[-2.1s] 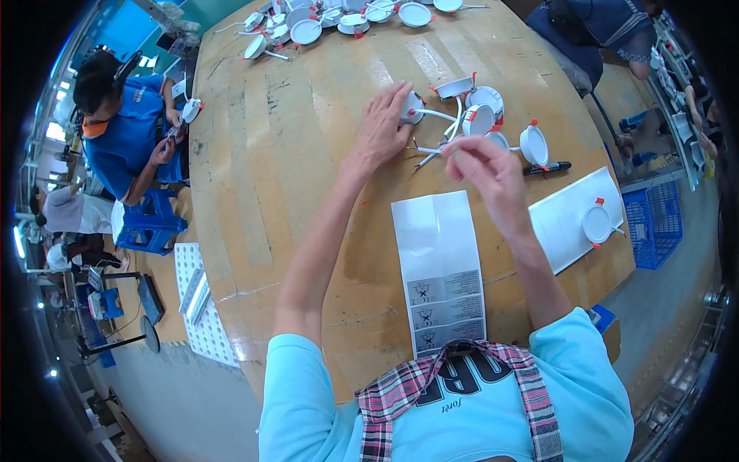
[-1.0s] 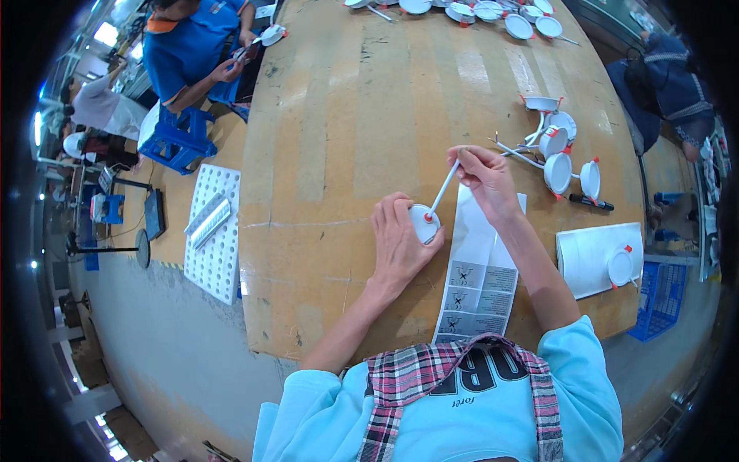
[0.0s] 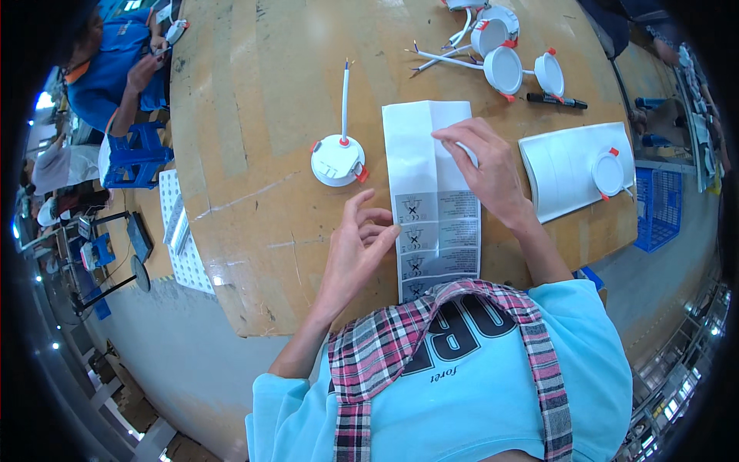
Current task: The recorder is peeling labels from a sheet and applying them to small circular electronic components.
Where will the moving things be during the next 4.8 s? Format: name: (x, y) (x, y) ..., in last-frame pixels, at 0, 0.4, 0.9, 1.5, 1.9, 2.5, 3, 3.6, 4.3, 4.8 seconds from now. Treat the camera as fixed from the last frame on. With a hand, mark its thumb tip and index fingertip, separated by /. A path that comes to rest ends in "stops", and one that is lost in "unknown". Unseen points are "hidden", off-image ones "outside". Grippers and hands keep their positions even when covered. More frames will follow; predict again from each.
white round downlight with cable: (338, 161) (338, 161) (338, 161) (338, 161) (338, 161) (338, 161) (340, 160) (355, 198) stops
silver printed label: (438, 207) (438, 207) (438, 207) (418, 214) (420, 218) (625, 197) (406, 138) (347, 159) (360, 145) (358, 142)
left hand: (395, 225)/(373, 191) (405, 210)/(405, 206) (398, 207)/(407, 201) (395, 194)/(412, 205) (398, 193)/(414, 213) (400, 188)/(391, 202) (364, 173)/(335, 140) (353, 160)/(353, 152) (353, 147)/(348, 145) (348, 145)/(345, 150)
right hand: (451, 144)/(444, 135) (437, 196)/(433, 183) (425, 209)/(422, 184) (419, 207)/(423, 198) (424, 210)/(431, 200) (645, 160)/(636, 154) (394, 109)/(401, 101) (343, 149)/(336, 114) (377, 144)/(378, 132) (373, 141)/(370, 133)

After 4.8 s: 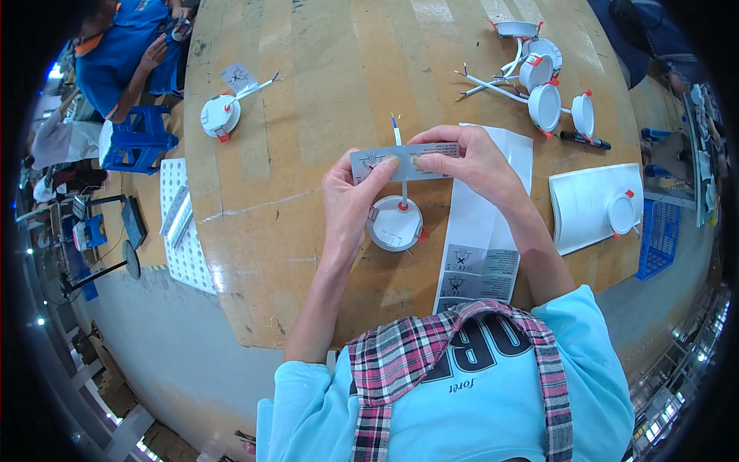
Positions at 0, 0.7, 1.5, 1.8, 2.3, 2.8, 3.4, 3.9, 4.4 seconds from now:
white round downlight with cable: (395, 223) (395, 223) (395, 223) (395, 223) (395, 223) (395, 223) (407, 220) (407, 210) (409, 210)
silver printed label: (405, 162) (404, 163) (403, 161) (404, 163) (410, 163) (413, 165) (407, 168) (396, 180) (406, 179)
left hand: (391, 162)/(385, 166) (389, 163)/(382, 166) (385, 161)/(387, 153) (388, 162)/(390, 154) (396, 162)/(397, 154) (401, 165)/(409, 159) (424, 211)/(409, 187) (421, 197)/(416, 186) (425, 194)/(418, 181)
right hand: (419, 162)/(413, 151) (417, 160)/(408, 152) (421, 160)/(411, 144) (425, 160)/(413, 145) (432, 151)/(429, 136) (433, 172)/(428, 160) (439, 174)/(425, 155) (440, 169)/(432, 153) (434, 164)/(428, 151)

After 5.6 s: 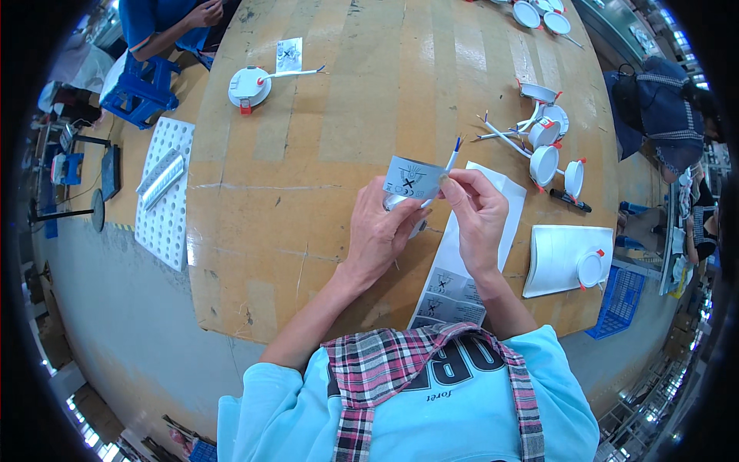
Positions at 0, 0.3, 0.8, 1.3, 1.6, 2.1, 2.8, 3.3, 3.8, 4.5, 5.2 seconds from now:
white round downlight with cable: (404, 215) (406, 216) (413, 214) (411, 216) (410, 222) (408, 224) (409, 227) (412, 227) stops
left hand: (421, 216)/(420, 203) (422, 217)/(419, 202) (376, 178)/(384, 162) (385, 167)/(391, 172) (386, 168)/(393, 170) (392, 168)/(399, 172) (401, 172)/(401, 165) (415, 179)/(413, 179) (425, 180)/(424, 177) stops
right hand: (443, 182)/(441, 176) (443, 181)/(440, 175) (440, 180)/(437, 176) (436, 181)/(433, 176) (434, 178)/(431, 174) (430, 178)/(427, 176) (438, 172)/(435, 168) (435, 173)/(434, 168) (444, 167)/(436, 171) stops

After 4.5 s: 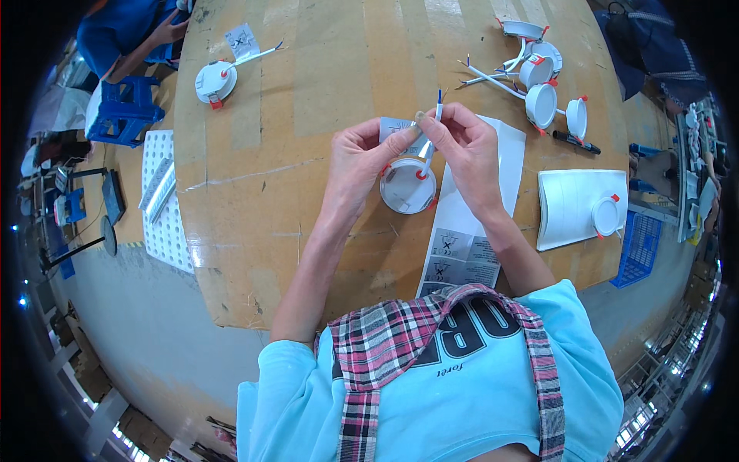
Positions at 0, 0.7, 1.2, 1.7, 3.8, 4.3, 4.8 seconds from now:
white round downlight with cable: (408, 186) (404, 188) (402, 191) (397, 200) (393, 196) (404, 199) (396, 193)
silver printed label: (404, 136) (402, 140) (401, 143) (402, 152) (399, 136) (407, 137) (401, 129)
left hand: (412, 131)/(414, 130) (409, 134)/(410, 134) (408, 131)/(411, 134) (401, 138)/(396, 116) (407, 149)/(411, 143) (412, 149)/(416, 144) (406, 142)/(410, 138)
right hand: (424, 120)/(423, 123) (426, 119)/(415, 119) (426, 127)/(418, 124) (415, 136)/(416, 140) (415, 130)/(420, 134) (425, 122)/(423, 135) (416, 133)/(416, 131)

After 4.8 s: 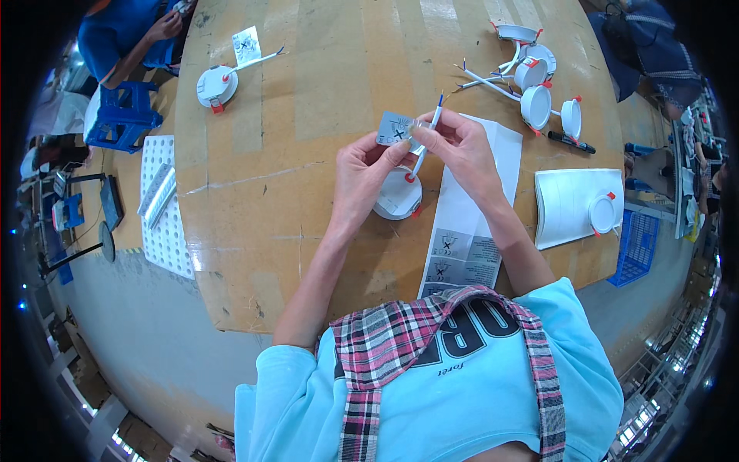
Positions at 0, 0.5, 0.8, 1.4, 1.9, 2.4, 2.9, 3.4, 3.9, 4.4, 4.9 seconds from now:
white round downlight with cable: (396, 193) (398, 172) (328, 119) (286, 90) stops
white round downlight with cable: (516, 32) (516, 32) (516, 32) (516, 32) (520, 33) (495, 25) (406, 171) (406, 169) (406, 185) (380, 163) (378, 161)
silver printed label: (400, 131) (405, 112) (318, 61) (298, 34) stops
left hand: (404, 143)/(408, 140) (409, 178)/(390, 144) (344, 130)/(326, 102) (468, 162)/(470, 137) (503, 93)/(501, 62) (484, 5)/(488, 2) (429, 122)/(425, 68) (426, 176)/(421, 146) (423, 191)/(418, 157) (398, 179)/(378, 138) (440, 249)/(427, 218)
right hand: (414, 134)/(414, 132) (423, 125)/(425, 123) (449, 105)/(452, 85) (520, 88)/(511, 83) (566, 85)/(559, 81) (545, 84)/(545, 75) (422, 134)/(411, 130) (462, 108)/(440, 116) (468, 111)/(447, 114) (536, 129)/(522, 109) (473, 245)/(478, 219)

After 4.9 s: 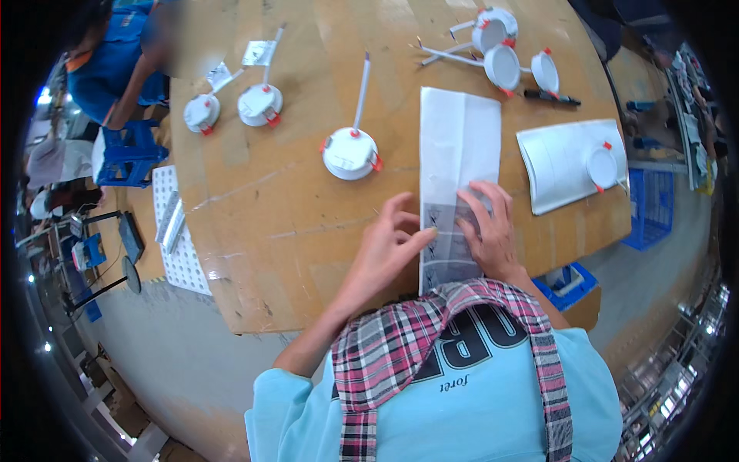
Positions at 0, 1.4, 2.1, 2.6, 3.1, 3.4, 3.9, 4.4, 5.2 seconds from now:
white round downlight with cable: (350, 154) (350, 154) (350, 154) (354, 151) (358, 169) stops
silver printed label: (453, 219) (427, 226) (598, 177) (432, 153) (369, 141) (362, 125) (365, 109) stops
left hand: (427, 229)/(413, 201) (405, 204)/(415, 228) (414, 190)/(401, 206) (376, 161)/(345, 129) (366, 143)/(363, 137) (346, 121)/(349, 120) (350, 107)/(350, 106) (349, 104)/(351, 101) (354, 101)/(356, 99)
right hand: (466, 221)/(464, 193) (428, 220)/(436, 212) (623, 140)/(615, 149) (425, 118)/(429, 114) (356, 131)/(351, 98) (392, 118)/(388, 105) (393, 99)/(391, 95) stops

